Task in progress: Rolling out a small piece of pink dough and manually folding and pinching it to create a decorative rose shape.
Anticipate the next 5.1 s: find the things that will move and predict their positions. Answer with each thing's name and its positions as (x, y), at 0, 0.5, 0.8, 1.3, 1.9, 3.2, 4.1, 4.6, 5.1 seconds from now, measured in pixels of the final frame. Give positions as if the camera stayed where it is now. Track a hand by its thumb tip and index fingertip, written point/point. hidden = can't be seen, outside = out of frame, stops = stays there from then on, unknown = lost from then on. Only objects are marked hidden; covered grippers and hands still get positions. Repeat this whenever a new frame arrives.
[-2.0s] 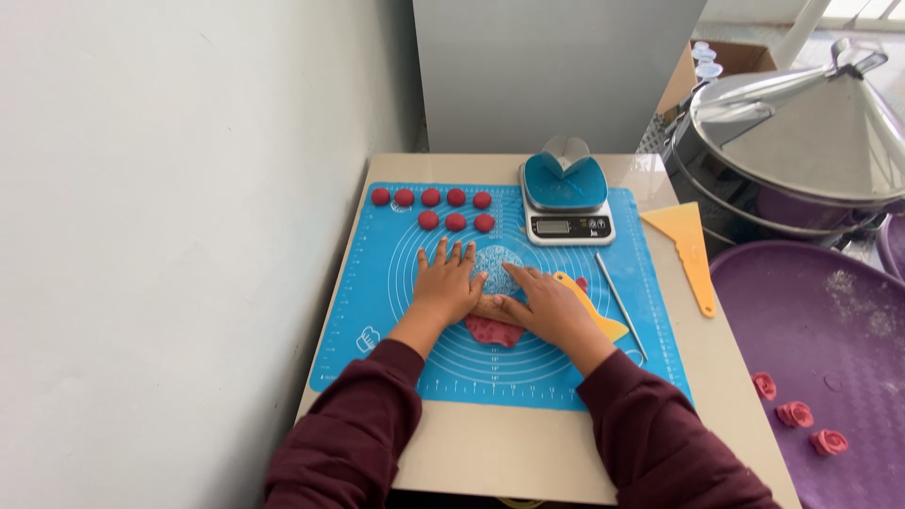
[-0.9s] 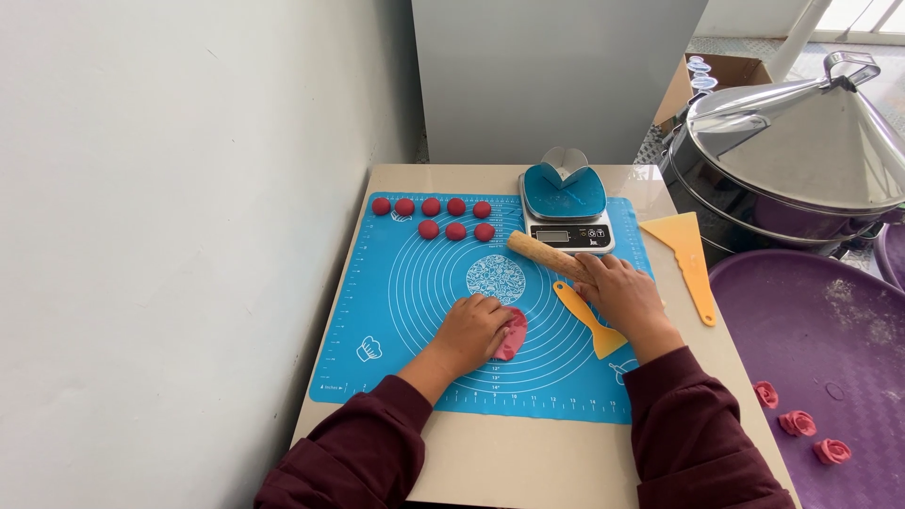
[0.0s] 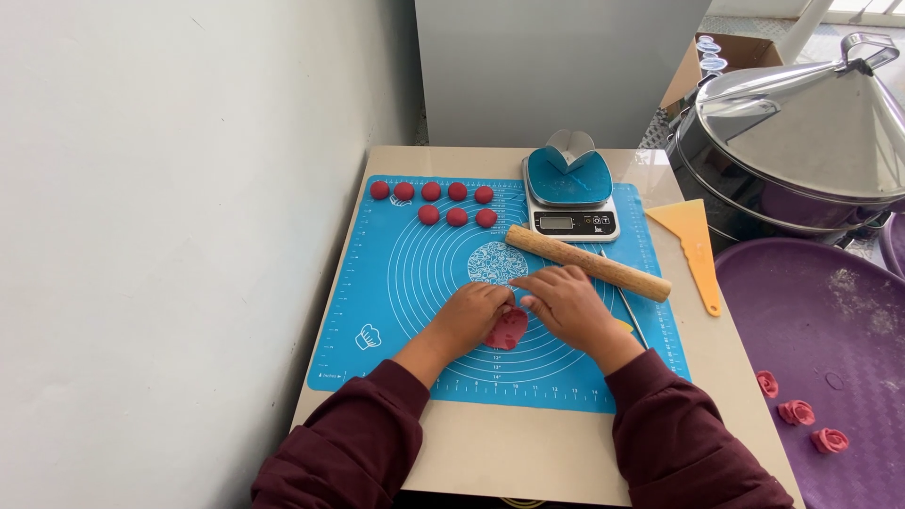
flattened pink dough sheet: (502, 325) (500, 305) (518, 308) (518, 310) (520, 324) (509, 321) (499, 308) (503, 318) (499, 315)
left hand: (510, 306)/(511, 306) (495, 296)/(496, 282) (503, 299)/(508, 291) (505, 303)/(511, 303) (512, 318)/(518, 289) (512, 313)/(519, 299) (505, 312)/(485, 265) (504, 304)/(517, 293) (497, 297)/(513, 286)
right hand: (518, 297)/(515, 285) (508, 310)/(499, 298) (518, 293)/(513, 285) (517, 289)/(515, 291) (517, 307)/(517, 303) (517, 305)/(512, 304) (518, 295)/(516, 294) (516, 302)/(512, 301) (512, 300)/(510, 273)

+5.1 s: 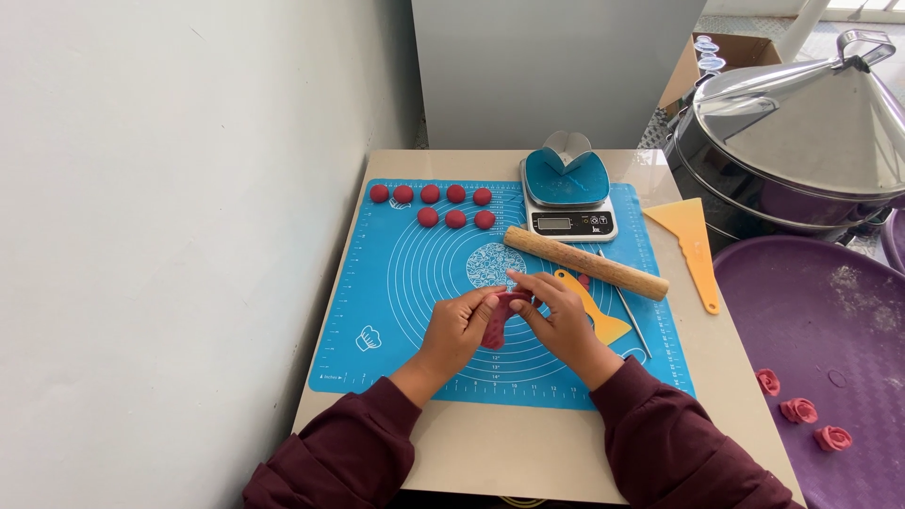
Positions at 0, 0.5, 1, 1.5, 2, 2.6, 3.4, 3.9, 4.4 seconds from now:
flattened pink dough sheet: (498, 317) (503, 311) (509, 310) (503, 337) (504, 338) (491, 316) stops
left hand: (495, 299)/(511, 288) (493, 305)/(496, 296) (494, 303)/(496, 311) (484, 318)/(478, 297) (499, 316)/(500, 322) (486, 293)/(492, 302) (467, 304)/(465, 291) stops
right hand: (510, 301)/(508, 274) (519, 290)/(509, 278) (522, 293)/(518, 286) (509, 308)/(495, 297) (511, 306)/(496, 293) (500, 311)/(497, 309) (510, 305)/(496, 285) stops

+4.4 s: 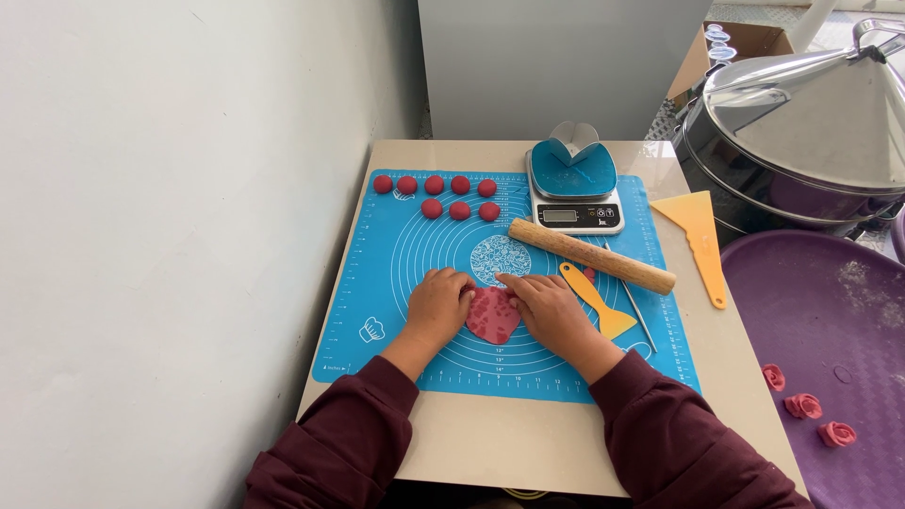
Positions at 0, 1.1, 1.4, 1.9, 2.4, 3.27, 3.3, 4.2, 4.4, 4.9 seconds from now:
left hand: (469, 292)/(472, 289) (473, 300)/(475, 293) (475, 300)/(477, 293) (481, 306)/(483, 296) (491, 314)/(490, 294) (484, 314)/(487, 301) (485, 316)/(487, 303) (490, 312)/(490, 295) (488, 315)/(491, 294) (483, 304)/(492, 289)
right hand: (515, 298)/(499, 277) (518, 300)/(501, 289) (516, 304)/(497, 296) (517, 303)/(495, 294) (518, 300)/(497, 291) (500, 315)/(496, 305) (499, 315)/(495, 306) (518, 285)/(518, 291) (604, 245)/(601, 246) (600, 285)/(594, 272)

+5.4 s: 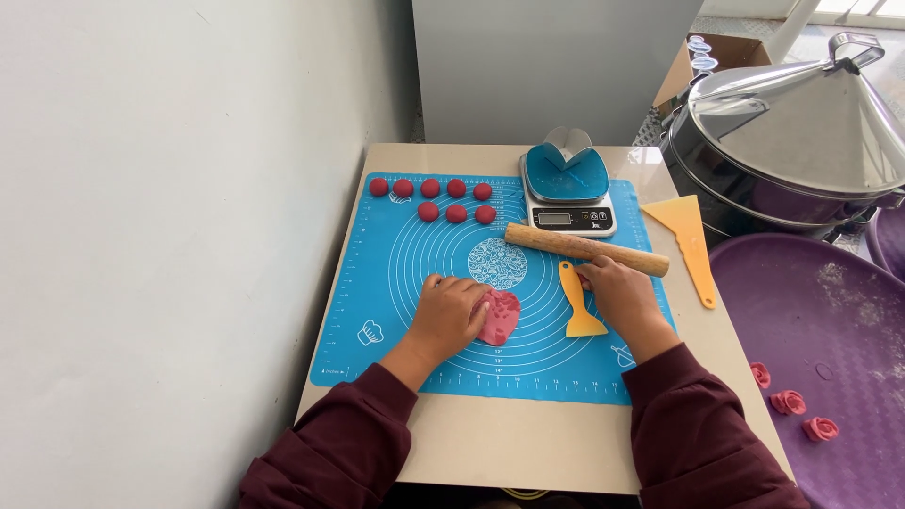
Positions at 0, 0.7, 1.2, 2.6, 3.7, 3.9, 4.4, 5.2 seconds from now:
small pink dough piece: (585, 284) (578, 287) hidden (513, 307) hidden hidden hidden (496, 297)
left hand: (488, 303)/(491, 290) (490, 302)/(494, 291) (494, 300)/(501, 289) (509, 305)/(531, 304) (449, 295)/(445, 265) (449, 299)/(452, 265) (402, 281)/(440, 256) (489, 286)/(502, 297)
right hand: (585, 282)/(578, 274) (579, 281)/(574, 277) (575, 269)/(568, 270) (515, 304)/(509, 287) (497, 367)/(483, 295) (531, 308)/(524, 255) (457, 349)/(452, 302) (494, 302)/(489, 277)

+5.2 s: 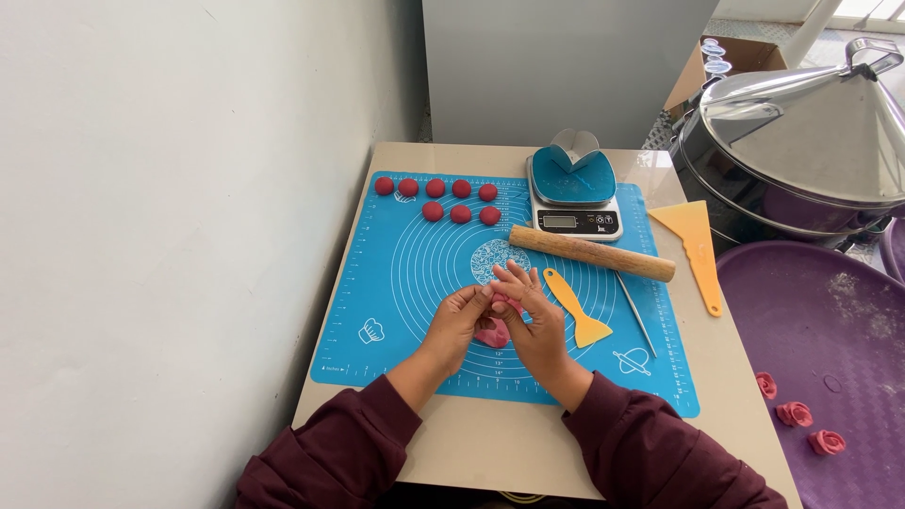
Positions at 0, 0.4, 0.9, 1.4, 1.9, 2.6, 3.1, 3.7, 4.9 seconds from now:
flattened pink dough sheet: (492, 328) (492, 328) (492, 328) (489, 313) (490, 315) (490, 315) (488, 316) (482, 310) (493, 320)
left hand: (490, 287)/(503, 299) (496, 290)/(502, 294) (476, 272)/(495, 282) (470, 296)/(469, 285) (475, 298)/(474, 290) (479, 296)/(476, 294) (480, 295)/(480, 295) (461, 290)/(464, 287) (480, 299)/(475, 295)
right hand: (495, 303)/(491, 278) (495, 301)/(492, 284) (499, 295)/(498, 285) (490, 315)/(495, 307) (488, 318)/(490, 303) (493, 316)/(494, 307) (493, 315)/(495, 308) (493, 314)/(496, 306) (506, 297)/(508, 294)

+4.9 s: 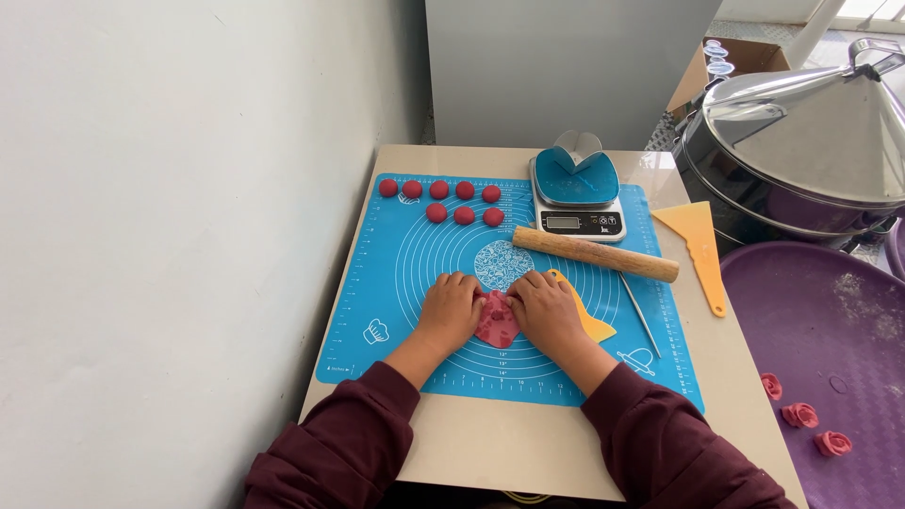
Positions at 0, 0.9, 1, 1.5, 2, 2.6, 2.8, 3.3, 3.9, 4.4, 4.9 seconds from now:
flattened pink dough sheet: (496, 320) (497, 321) (496, 320) (497, 323) (498, 326) (497, 322) (496, 322) (504, 294) (498, 299) (488, 298) (458, 277)
left hand: (483, 299)/(479, 295) (488, 301)/(487, 296) (488, 300)/(488, 295) (491, 299)/(490, 296) (498, 303)/(496, 294) (493, 302)/(488, 310) (496, 302)/(492, 308) (510, 309)/(516, 290) (498, 296)/(506, 289) (487, 286)/(494, 281) (455, 265)/(460, 260)
right hand: (509, 298)/(511, 294) (507, 299)/(506, 289) (507, 299)/(505, 295) (507, 299)/(504, 296) (504, 297)/(502, 304) (492, 322)/(499, 303) (494, 323)/(499, 308) (505, 306)/(510, 292) (504, 301)/(515, 286) (508, 304)/(517, 306) (500, 318)/(505, 315)

